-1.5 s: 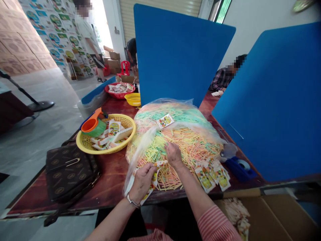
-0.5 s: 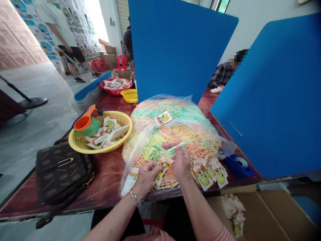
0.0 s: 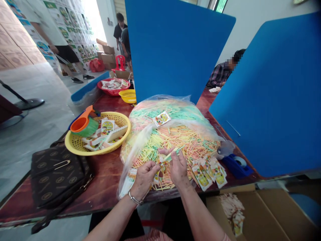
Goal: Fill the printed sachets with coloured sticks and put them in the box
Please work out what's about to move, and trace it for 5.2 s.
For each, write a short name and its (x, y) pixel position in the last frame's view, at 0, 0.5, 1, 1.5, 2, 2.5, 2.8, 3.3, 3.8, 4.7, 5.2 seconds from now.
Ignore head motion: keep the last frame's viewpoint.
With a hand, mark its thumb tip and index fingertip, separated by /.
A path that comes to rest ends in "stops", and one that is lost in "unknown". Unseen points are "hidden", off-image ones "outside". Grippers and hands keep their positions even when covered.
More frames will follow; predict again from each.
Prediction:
printed sachet: (160, 171) (163, 170) (206, 173) (203, 172) (203, 176) stops
printed sachet: hidden hidden (135, 183) (145, 186) (144, 186) (146, 180) (142, 187) (142, 173) (143, 172) (157, 172) (160, 170)
small bunch of coloured sticks: (170, 155) (163, 158) hidden hidden hidden hidden hidden hidden hidden hidden hidden
small bunch of coloured sticks: hidden hidden hidden hidden hidden hidden hidden (153, 153) (152, 157) (167, 151) (160, 159)
left hand: (160, 166)/(158, 172) (163, 165)/(161, 165) (167, 170)/(166, 168) (143, 178)/(143, 177) (141, 176)/(140, 177) (148, 178)/(142, 172) (141, 176)/(140, 173) (148, 165)/(146, 164) (149, 164)/(146, 166) (159, 166)/(155, 171) (160, 166)/(157, 167)
right hand: (172, 152)/(168, 152) (166, 155)/(162, 148) (211, 164)/(206, 159) (210, 163)/(212, 155) (158, 139)/(157, 138) (157, 138)/(156, 137) (158, 136)/(157, 135) (155, 155)/(153, 157) (155, 158)/(155, 162) (169, 149)/(166, 149) (163, 153)/(157, 148)

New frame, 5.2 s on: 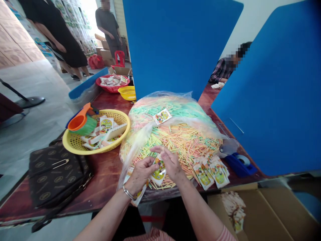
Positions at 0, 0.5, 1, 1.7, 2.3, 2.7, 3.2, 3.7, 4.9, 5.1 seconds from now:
printed sachet: (159, 171) (166, 173) (167, 172) (202, 175) hidden hidden hidden hidden hidden hidden
bunch of filled sachets: (212, 171) (212, 171) (212, 171) (210, 171) (209, 172) (207, 172) (218, 169) (219, 164) (224, 166) (224, 166)
left hand: (160, 166)/(157, 167) (165, 167)/(163, 171) (168, 165)/(166, 166) (205, 175)/(202, 170) (204, 175)/(201, 170) (205, 176)/(203, 170) (209, 169)/(203, 160) (212, 168)/(209, 160) (222, 176)/(219, 159) (221, 175)/(219, 162)
right hand: (163, 152)/(157, 147) (182, 150)/(183, 139) (172, 162)/(169, 153) (216, 171)/(218, 157) (212, 174)/(210, 161) (208, 177)/(207, 163) (217, 173)/(218, 163) (217, 176)/(220, 159) (222, 178)/(223, 157) (225, 178)/(226, 155)

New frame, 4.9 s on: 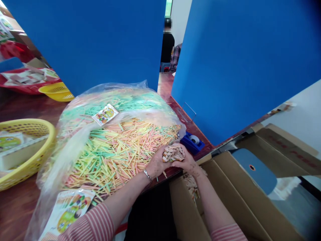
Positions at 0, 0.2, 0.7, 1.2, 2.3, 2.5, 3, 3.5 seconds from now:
bunch of filled sachets: (174, 154) (174, 153) (171, 151) (172, 150) (250, 184) (249, 191) (211, 186) (207, 175)
left hand: (173, 164)/(171, 148) (173, 163)/(172, 150) (172, 159)/(172, 150) (173, 159)/(172, 151) (192, 178)/(192, 149) (183, 176)/(187, 159) (179, 171)/(184, 159) (179, 171)/(184, 159)
right hand: (173, 166)/(175, 145) (175, 166)/(177, 142) (177, 146)/(173, 146) (174, 159)/(172, 140) (216, 173)/(209, 160) (227, 187)/(222, 176) (212, 197)/(206, 195) (203, 190)/(199, 187)

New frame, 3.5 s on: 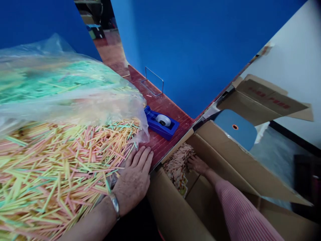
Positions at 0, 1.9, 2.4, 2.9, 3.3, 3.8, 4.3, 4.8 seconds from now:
bunch of filled sachets: (189, 161) (176, 167) hidden hidden hidden hidden hidden hidden
large clear bag of coloured sticks: (60, 131) (60, 131) (60, 131) (60, 131) (60, 131) (60, 131) (60, 131) (93, 138)
left hand: (150, 173)/(154, 153) (151, 177)/(153, 156) (102, 226)/(115, 202) unknown

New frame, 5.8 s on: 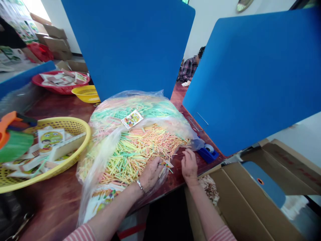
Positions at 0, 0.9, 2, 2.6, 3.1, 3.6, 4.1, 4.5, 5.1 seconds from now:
printed sachet: (166, 165) hidden hidden (160, 164) (168, 185) (110, 156) (104, 158) (122, 175) (133, 175)
left hand: (163, 166)/(164, 169) (158, 165)/(158, 167) (163, 177)/(164, 178) (155, 167)/(154, 169) (162, 190)/(164, 192) (108, 153)/(105, 157) (99, 154)/(98, 157) (117, 171)/(115, 177) (129, 170)/(131, 174)
right hand: (185, 158)/(181, 151) (191, 141)/(188, 135) (183, 164)/(181, 164) (172, 168)/(171, 170) (161, 141)/(158, 139) (127, 147)/(126, 147) (127, 147)/(127, 148) unknown

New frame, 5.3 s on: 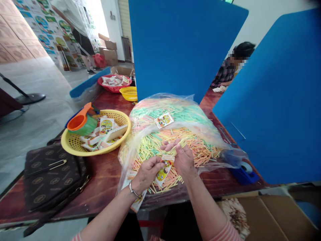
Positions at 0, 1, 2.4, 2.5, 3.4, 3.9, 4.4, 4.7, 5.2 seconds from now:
printed sachet: (164, 170) (165, 164) (201, 159) (206, 157) (206, 160) stops
printed sachet: (138, 199) (138, 199) (138, 199) (138, 199) (142, 187) (142, 183) (153, 172) (157, 170) (158, 170)
small bunch of coloured sticks: (176, 148) (167, 154) hidden hidden hidden hidden hidden hidden hidden
left hand: (164, 164)/(162, 169) (164, 159)/(161, 163) (172, 162)/(171, 160) (164, 163)/(163, 162) (137, 177)/(138, 176) (143, 171)/(141, 171) (154, 162)/(154, 167) (157, 161)/(155, 164) (159, 162)/(159, 163)
right hand: (177, 145)/(175, 146) (173, 144)/(178, 132) (202, 158)/(198, 157) (208, 156)/(204, 156) (162, 155)/(162, 153) (165, 151)/(163, 150) (169, 141)/(166, 143) (172, 142)/(168, 143) (173, 143)/(170, 143)

